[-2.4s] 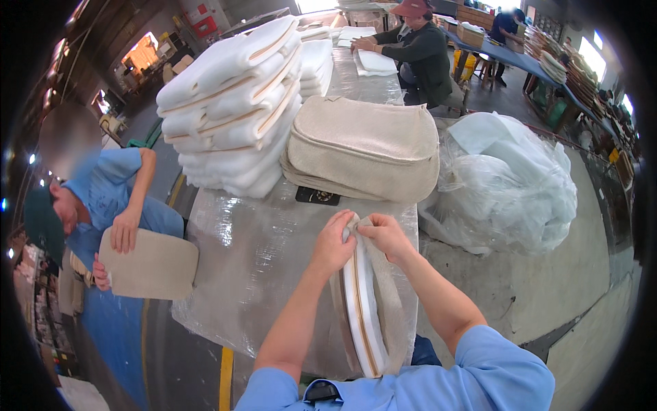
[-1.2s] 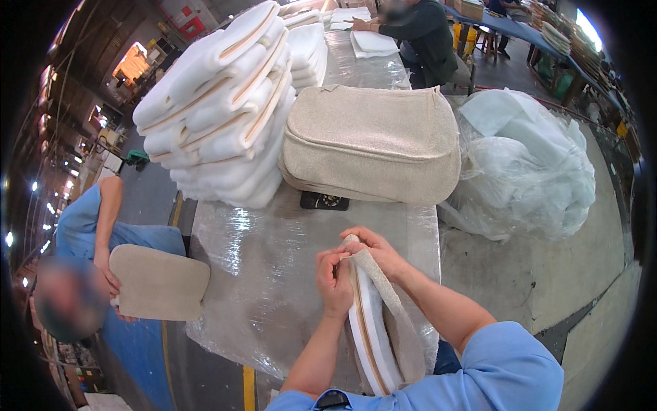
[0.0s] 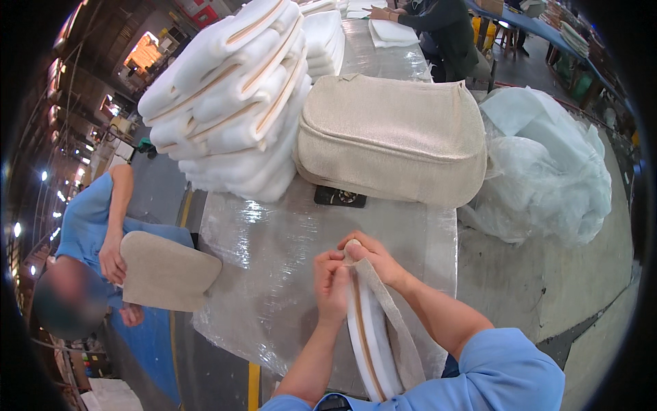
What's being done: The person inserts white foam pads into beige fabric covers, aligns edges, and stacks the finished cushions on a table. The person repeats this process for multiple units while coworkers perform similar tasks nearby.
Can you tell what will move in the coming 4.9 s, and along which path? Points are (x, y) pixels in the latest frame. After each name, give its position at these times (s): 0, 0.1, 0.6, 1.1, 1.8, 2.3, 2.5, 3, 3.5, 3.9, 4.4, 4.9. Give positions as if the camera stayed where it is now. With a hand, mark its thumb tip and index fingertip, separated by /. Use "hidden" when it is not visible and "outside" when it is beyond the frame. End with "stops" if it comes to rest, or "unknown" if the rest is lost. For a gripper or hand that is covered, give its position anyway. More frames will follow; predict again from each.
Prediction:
beige fabric cushion cover with white foam pad: (376, 324) (372, 323) (367, 308) (369, 301) (373, 310) (363, 325) (341, 338) (319, 364) (366, 348) (396, 329) (403, 330) (422, 323)
left hand: (337, 267)/(343, 262) (313, 253)/(329, 246) (337, 221)/(347, 210) (341, 258)/(351, 248) (333, 228)/(338, 228) (331, 276)/(331, 255) (306, 315)/(301, 287) (233, 346)/(231, 325) (262, 369)/(268, 361) (360, 400)/(351, 387) (402, 325)/(397, 304) (386, 251)/(386, 246)
right hand: (350, 245)/(340, 248) (356, 238)/(340, 239) (372, 214)/(355, 188) (363, 210)/(343, 226) (366, 201)/(342, 228) (344, 231)/(319, 253) (337, 276)/(314, 290) (367, 351)/(360, 358) (448, 288)/(419, 297) (424, 207)/(414, 232) (398, 255)/(393, 238) (401, 231)/(400, 234)

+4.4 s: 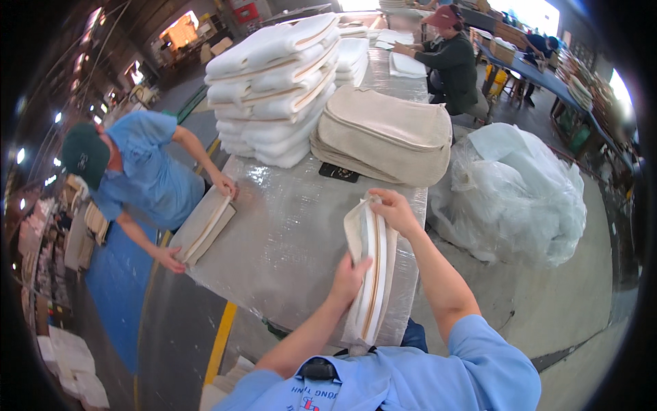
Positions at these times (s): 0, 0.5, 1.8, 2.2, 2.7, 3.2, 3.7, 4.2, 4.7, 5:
beige fabric cushion cover with white foam pad: (370, 269) (381, 268) (396, 278) (375, 282) (373, 307) (378, 314) (367, 272) (371, 243) (362, 281) (361, 279)
left hand: (369, 258)/(366, 245) (363, 195)/(363, 196) (362, 312)/(355, 300) (297, 285)/(308, 285) (296, 318)/(312, 316) (316, 323)/(303, 320) (288, 252)/(294, 246) (352, 230)/(359, 229) (335, 273)/(325, 273) (331, 276)/(322, 279)
right hand: (372, 204)/(369, 193) (376, 189)/(375, 193) (410, 195)/(413, 194) (453, 224)/(441, 231) (436, 267)/(428, 271) (418, 290)/(435, 275) (417, 287)/(406, 301) (375, 300)/(357, 310) (390, 266)/(400, 242) (362, 279)/(372, 250)

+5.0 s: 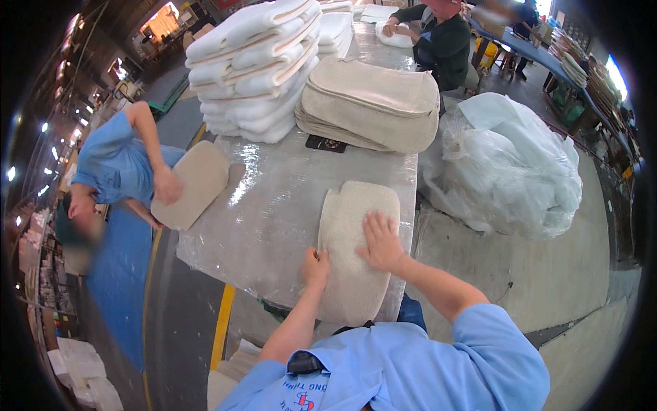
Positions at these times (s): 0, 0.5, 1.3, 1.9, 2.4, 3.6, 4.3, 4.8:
beige fabric cushion cover with white foam pad: (357, 251) (361, 250) (349, 257) (329, 274) (330, 279) (329, 280) (329, 271) (322, 256)
left hand: (327, 249)/(319, 253) (326, 250)/(318, 253) (312, 284)/(319, 286) (379, 289)/(363, 278) (394, 315)/(382, 309) (478, 385)/(476, 385) (358, 279)/(346, 263) (358, 257)/(350, 249)
right hand: (358, 250)/(366, 220) (354, 247)/(356, 216) (371, 251)/(376, 223) (370, 245)/(350, 234) (344, 247)/(323, 233) (381, 268)/(368, 265) (422, 252)/(414, 250) (366, 263)/(356, 262)

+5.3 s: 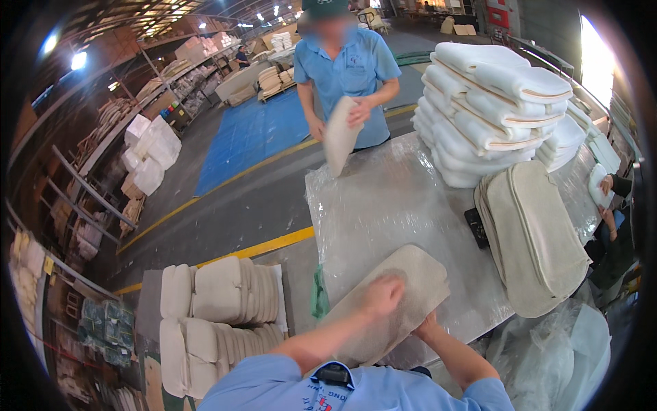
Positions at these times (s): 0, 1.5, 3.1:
left hand: (403, 290)/(402, 284) (406, 268)/(410, 252) (415, 257)/(415, 242)
right hand: (396, 321)/(398, 297) (406, 313)/(412, 289) (407, 317)/(411, 296)

